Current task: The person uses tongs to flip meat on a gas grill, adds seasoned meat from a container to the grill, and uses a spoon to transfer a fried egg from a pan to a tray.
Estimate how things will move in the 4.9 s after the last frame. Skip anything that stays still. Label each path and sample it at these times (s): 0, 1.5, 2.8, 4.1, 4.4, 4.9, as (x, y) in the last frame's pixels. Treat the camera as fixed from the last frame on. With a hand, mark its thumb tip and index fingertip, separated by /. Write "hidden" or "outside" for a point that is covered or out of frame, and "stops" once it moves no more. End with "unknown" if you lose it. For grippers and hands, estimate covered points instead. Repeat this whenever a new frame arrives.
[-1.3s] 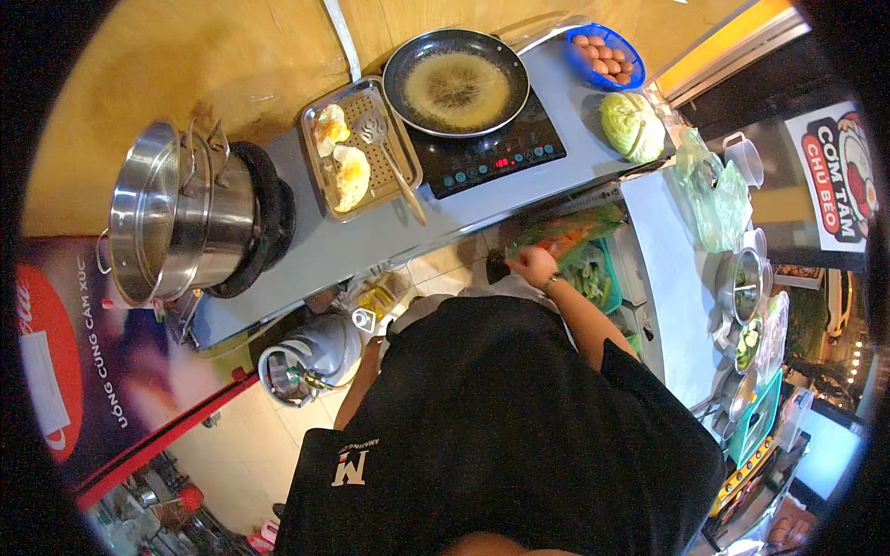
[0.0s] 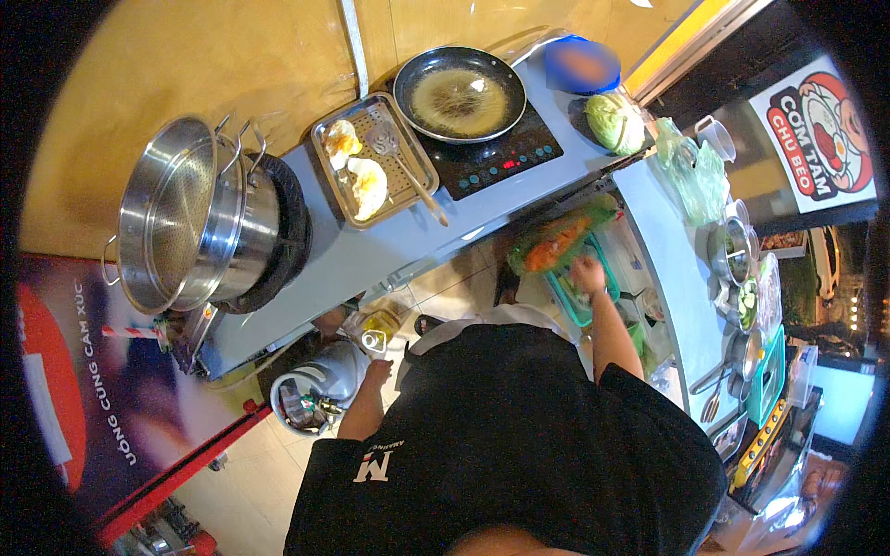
left hand: (396, 368)/(391, 364) (413, 363)/(411, 360) (526, 389)/(516, 382) (658, 446)/(656, 438) (690, 409)/(683, 405) (722, 366)/(718, 362)
right hand: (572, 260)/(575, 266) (527, 78)/(524, 60) (523, 517)/(517, 516) (631, 496)/(627, 495) (696, 467)/(692, 464) (721, 463)/(720, 461)

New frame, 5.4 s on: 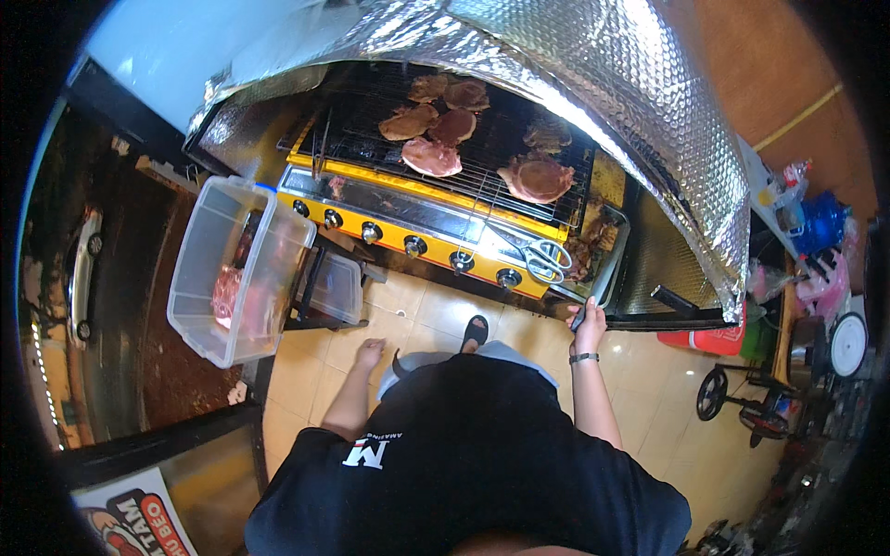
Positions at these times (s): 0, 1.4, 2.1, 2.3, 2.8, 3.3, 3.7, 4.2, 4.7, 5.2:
dark metal tongs: (595, 289) (393, 153) (429, 123) (429, 123) (433, 116) (424, 120) (434, 116) (437, 125) (407, 160) (497, 199)
steel kitchen scissors: (538, 254) (537, 254) (538, 230) (509, 193) (472, 157) (465, 133) (495, 187) (536, 266) (542, 252) (542, 252)
left hand: (384, 339)/(384, 344) (383, 164)/(386, 180) (414, 141)/(404, 158) (414, 140)/(403, 157) (416, 130)/(403, 139) (407, 122)/(402, 137) (415, 130)/(404, 134) (419, 146)/(408, 150) (388, 200)/(386, 209) (456, 254)/(460, 215)
right hand: (594, 298)/(583, 304) (547, 270)/(550, 260) (535, 256)/(538, 250) (500, 197)/(503, 201) (479, 141)/(460, 169) (457, 92)/(444, 110) (489, 186)/(491, 215) (543, 282)/(556, 276) (519, 265)/(519, 234) (455, 256)/(459, 245)

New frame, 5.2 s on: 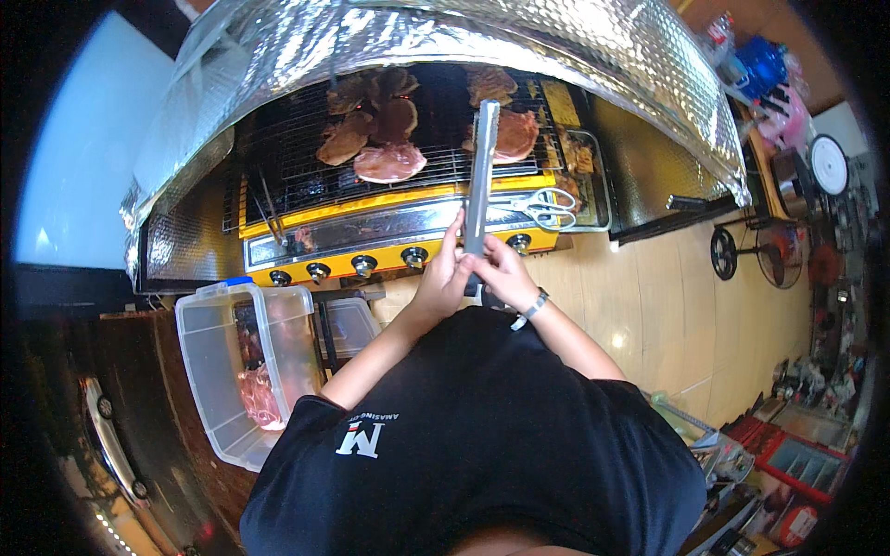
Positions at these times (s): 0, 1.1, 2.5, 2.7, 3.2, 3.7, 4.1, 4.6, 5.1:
dark metal tongs: (481, 178) (499, 170) (437, 192) (432, 185) (422, 194) (448, 190) (452, 189) (455, 191) (517, 160)
shiny steel tongs: (268, 211) (315, 214) (366, 218) (364, 213) (350, 222) (359, 201) (375, 195) (356, 186) (347, 207)
raw pink pork chop: (389, 163) (389, 163) (384, 165) (385, 162) (407, 154) (401, 157) stops
left hand: (475, 254)/(456, 212) (317, 251)/(326, 258) (366, 249)/(370, 258) (363, 245)/(365, 255) (351, 255)/(360, 263) (359, 231)/(356, 240) (368, 227)/(359, 229) (355, 219)/(347, 221) (347, 245)/(350, 251)
right hand: (469, 254)/(466, 241) (519, 191)/(516, 203) (469, 228)/(470, 234) (463, 222)/(467, 223) (451, 221)/(463, 212) (481, 224)/(492, 207) (482, 221)/(491, 209) (486, 229)/(496, 210) (534, 197)/(546, 189)

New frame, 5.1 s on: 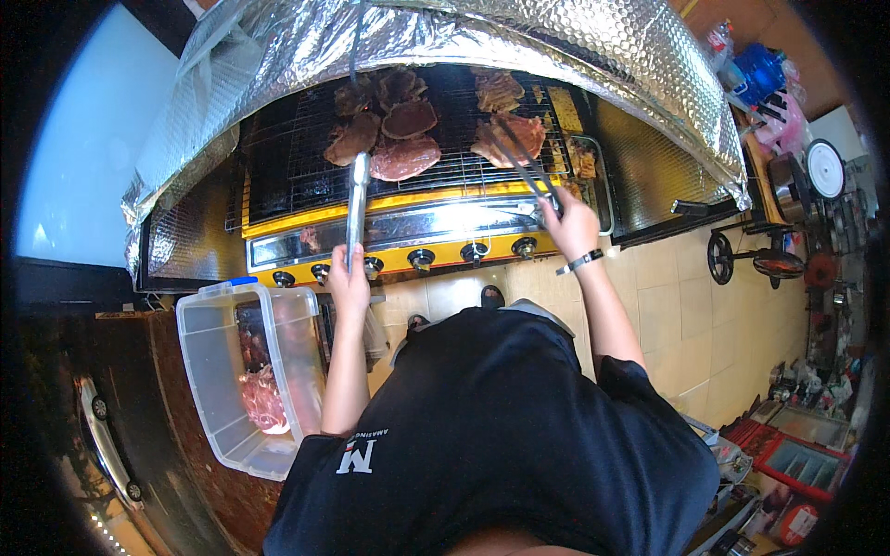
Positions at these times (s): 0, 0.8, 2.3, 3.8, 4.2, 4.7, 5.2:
dark metal tongs: (527, 164) (527, 115) (564, 89) (547, 77) (531, 89) (576, 195) (556, 184)
shiny steel tongs: (357, 206) (367, 226) (370, 229) (372, 235) (380, 233) (407, 229) (473, 181)
left hand: (356, 245)/(358, 251) (367, 268)/(371, 274) (371, 273)/(375, 276) (373, 279)/(376, 283) (379, 274)/(382, 279) (400, 270)/(401, 276) (463, 207)/(449, 203)
right hand: (543, 201)/(554, 193) (545, 136)/(558, 145) (549, 101)/(560, 114) (545, 85)/(562, 84) (532, 100)/(553, 98) (596, 222)/(591, 235) (576, 213)/(572, 232)

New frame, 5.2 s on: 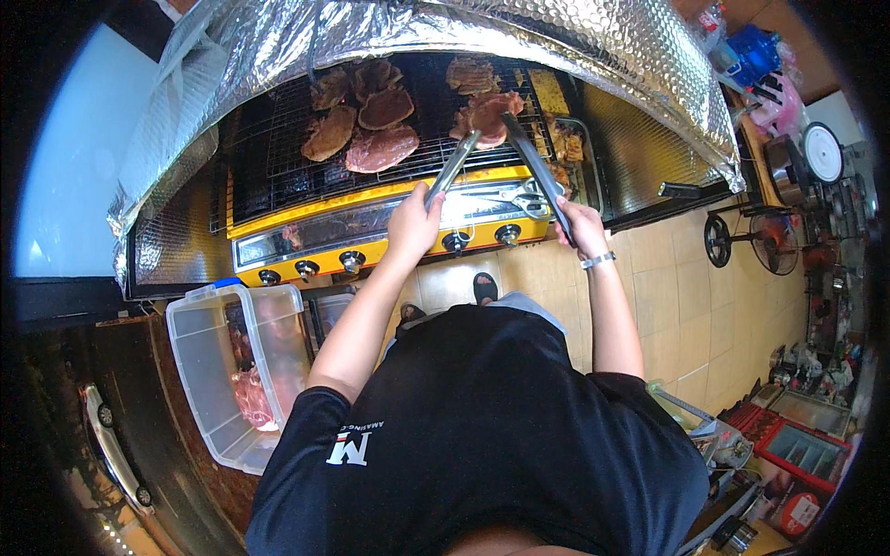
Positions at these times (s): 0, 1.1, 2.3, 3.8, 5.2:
dark metal tongs: (537, 170) (538, 149) (577, 183) (581, 191) (585, 171)
shiny steel tongs: (451, 170) (427, 178) (453, 174) (463, 163) (375, 203)
steel kitchen scissors: (523, 199) (523, 199) (523, 199) (534, 237) (519, 200)
left hand: (441, 197)/(427, 193) (419, 209)/(413, 219) (441, 203)/(440, 218) (453, 195)/(437, 195) (378, 241)/(379, 246)
right hand: (560, 199)/(557, 218) (563, 198)/(574, 186) (567, 208)/(576, 201) (531, 246)/(548, 257) (579, 213)/(580, 218)

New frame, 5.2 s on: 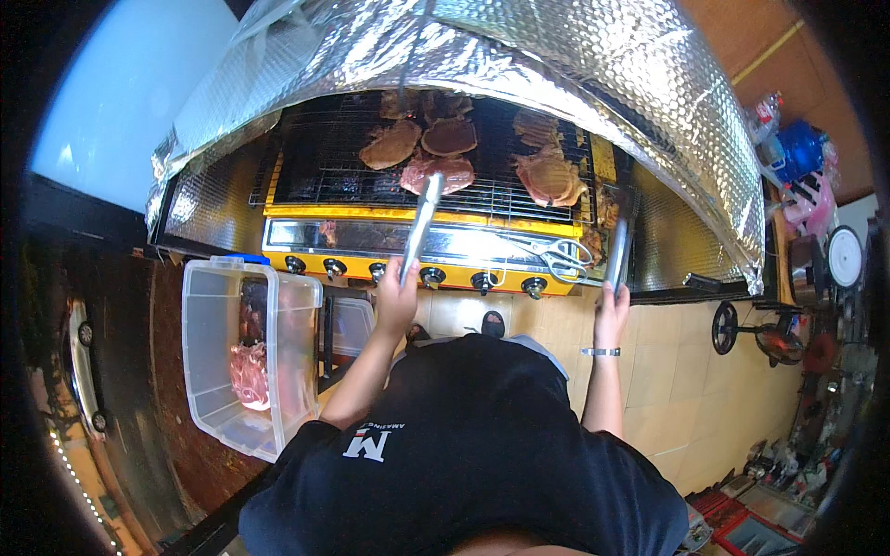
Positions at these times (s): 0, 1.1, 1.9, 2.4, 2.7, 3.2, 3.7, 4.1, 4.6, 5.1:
dark metal tongs: (620, 243) (441, 109) (447, 111) (437, 156) (424, 170) (446, 142) (460, 168) (620, 240) (615, 252) (608, 256)
shiny steel tongs: (421, 225) (365, 251) (373, 246) (356, 232) (343, 223) (349, 222) (378, 199) (354, 226) (347, 198) (301, 178)
left hand: (415, 263)/(414, 267) (367, 283)/(369, 291) (373, 284)/(377, 289) (360, 268)/(367, 276) (349, 260)/(357, 268) (356, 259)/(362, 264) (377, 227)/(370, 231) (354, 263)/(359, 270) (351, 243)/(353, 242) (317, 199)/(296, 208)
right hand: (606, 282)/(605, 286) (446, 140)/(452, 126) (451, 136)/(464, 127) (452, 173)/(470, 162) (460, 197)/(472, 189) (474, 168)/(488, 162) (485, 189)/(500, 180) (606, 272)/(610, 276) (593, 281)/(606, 286) (546, 364)/(549, 371)

